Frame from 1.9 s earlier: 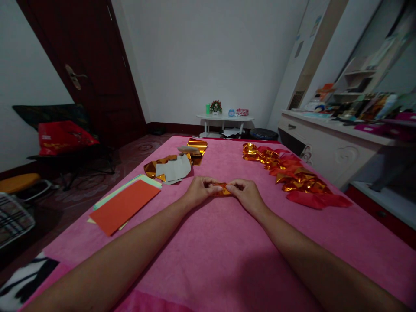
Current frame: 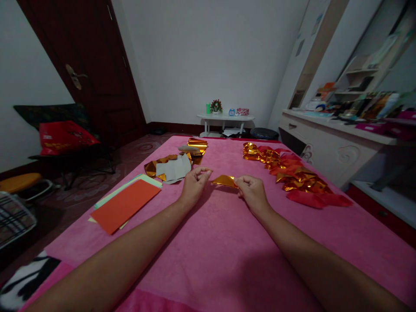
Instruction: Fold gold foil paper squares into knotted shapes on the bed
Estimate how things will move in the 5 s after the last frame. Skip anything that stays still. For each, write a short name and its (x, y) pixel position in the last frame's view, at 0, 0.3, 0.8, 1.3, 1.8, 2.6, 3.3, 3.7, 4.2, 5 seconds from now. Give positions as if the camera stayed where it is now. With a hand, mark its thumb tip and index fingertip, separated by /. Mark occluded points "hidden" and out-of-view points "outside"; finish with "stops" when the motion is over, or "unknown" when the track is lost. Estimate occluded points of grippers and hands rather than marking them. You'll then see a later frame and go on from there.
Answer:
left hand: (214, 172)/(214, 173) (226, 188)/(227, 176) (220, 187)/(225, 180) (219, 184)/(223, 181) (218, 183)/(213, 188) (218, 181)/(212, 190) (215, 176)/(216, 192) (217, 177)/(218, 192) (217, 175)/(221, 189) (216, 175)/(217, 191)
right hand: (235, 179)/(240, 190) (238, 179)/(242, 189) (234, 179)/(240, 191) (225, 185)/(228, 177) (231, 184)/(228, 187) (230, 183)/(232, 190) (230, 182)/(229, 190) (233, 177)/(232, 194) stops

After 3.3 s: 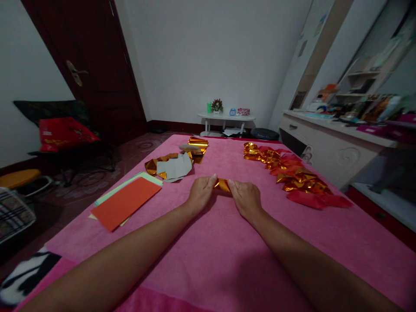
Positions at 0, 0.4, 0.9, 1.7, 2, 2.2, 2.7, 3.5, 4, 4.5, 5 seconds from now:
folded gold foil piece: (222, 185) (225, 184) (224, 185) (225, 183) (226, 183) (223, 185) (224, 185) (225, 184) (224, 178) (261, 157) hidden
right hand: (231, 181)/(230, 190) (234, 176)/(233, 193) (232, 177)/(230, 193) (234, 176)/(232, 192) (236, 175)/(232, 191) (232, 178)/(231, 193) (233, 177)/(232, 193) (235, 176)/(233, 192) (237, 175)/(235, 185) (264, 158)/(264, 156) (238, 178)/(235, 175)

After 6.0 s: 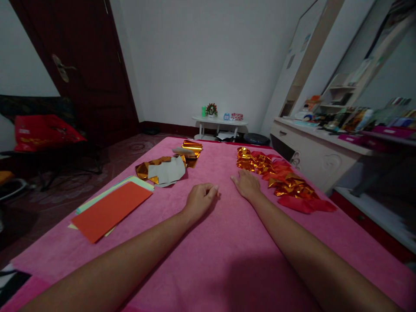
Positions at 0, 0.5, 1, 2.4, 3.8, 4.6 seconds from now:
gold foil sheet with white back: (168, 171) (168, 171) (172, 169) (215, 188) (208, 185) (209, 183)
left hand: (217, 186)/(218, 198) (215, 194)/(213, 208) (172, 178)/(171, 175) (217, 206)/(215, 185) (204, 187)/(195, 169) (200, 177)/(199, 177)
right hand: (233, 176)/(239, 172) (232, 176)/(240, 170) (232, 176)/(240, 171) (230, 197)/(221, 200) (213, 184)/(214, 181) (219, 174)/(218, 181)

